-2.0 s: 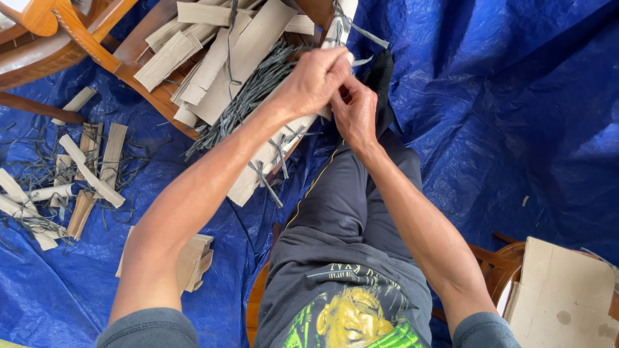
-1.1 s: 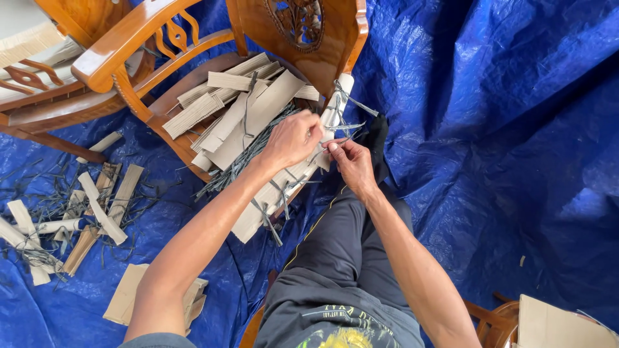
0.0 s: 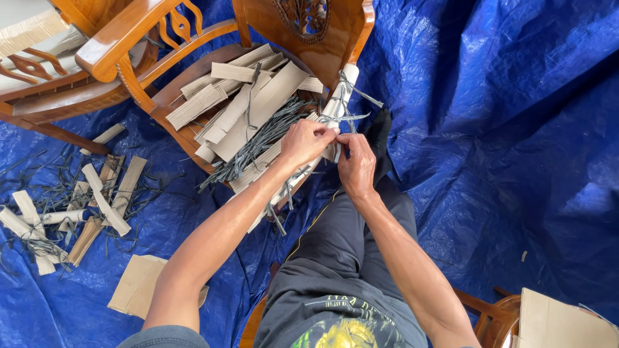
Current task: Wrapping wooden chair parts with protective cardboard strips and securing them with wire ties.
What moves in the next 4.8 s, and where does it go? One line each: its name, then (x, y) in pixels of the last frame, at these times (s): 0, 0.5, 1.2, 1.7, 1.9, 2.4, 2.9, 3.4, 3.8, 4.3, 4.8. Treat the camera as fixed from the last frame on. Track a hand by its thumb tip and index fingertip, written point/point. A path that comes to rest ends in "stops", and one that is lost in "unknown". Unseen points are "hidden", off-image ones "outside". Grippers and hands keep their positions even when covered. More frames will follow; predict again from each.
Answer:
left hand: (334, 133)/(329, 137) (325, 122)/(316, 126) (324, 117)/(318, 123) (325, 120)/(319, 126) (325, 121)/(320, 127) (333, 136)/(333, 134) (328, 135)/(336, 128) (334, 143)/(338, 129) (336, 144)/(330, 131) (338, 132)/(343, 127) (337, 137)/(335, 132)

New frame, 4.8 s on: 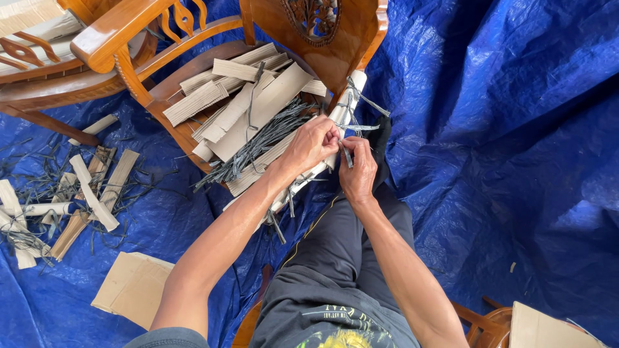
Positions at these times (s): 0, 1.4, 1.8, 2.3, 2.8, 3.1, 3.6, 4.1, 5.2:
grey plastic string tie: (251, 98) (251, 98) (251, 98) (251, 98) (257, 113) (255, 111) (257, 118) (233, 98) (221, 194)
left hand: (336, 142)/(335, 137) (328, 132)/(326, 129) (321, 130)/(321, 129) (291, 114)/(293, 113) (265, 142)/(265, 138) (267, 140)/(266, 134) (263, 120)/(263, 111) (242, 101)/(242, 93) (237, 192)/(235, 183)
right hand: (342, 149)/(346, 143) (339, 184)/(337, 187) (329, 206)/(329, 209) (334, 208)/(334, 211) (334, 206)/(335, 208) (333, 203)/(335, 206) (335, 203)/(336, 206) (337, 202)/(338, 205) (345, 208)/(345, 210)

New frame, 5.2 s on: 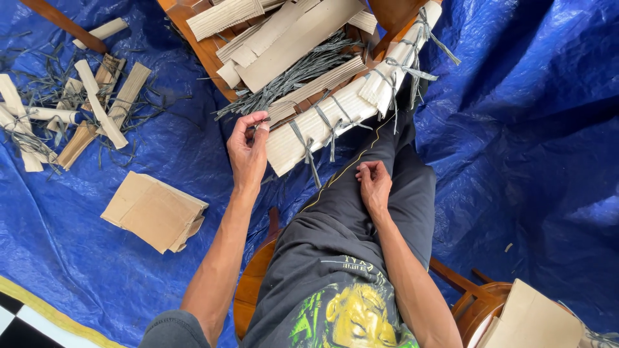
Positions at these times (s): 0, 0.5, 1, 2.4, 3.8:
grey plastic string tie: (259, 124) (233, 150) (223, 188) (272, 78) (323, 3)
left hand: (268, 126)/(267, 117) (241, 164)/(238, 152) (229, 199)/(227, 189) (272, 107)/(270, 95) (294, 66)/(272, 46)
right hand: (363, 164)/(362, 166) (361, 167)/(362, 166) (354, 183)/(356, 183) (372, 162)/(374, 163) (349, 71)/(348, 60)

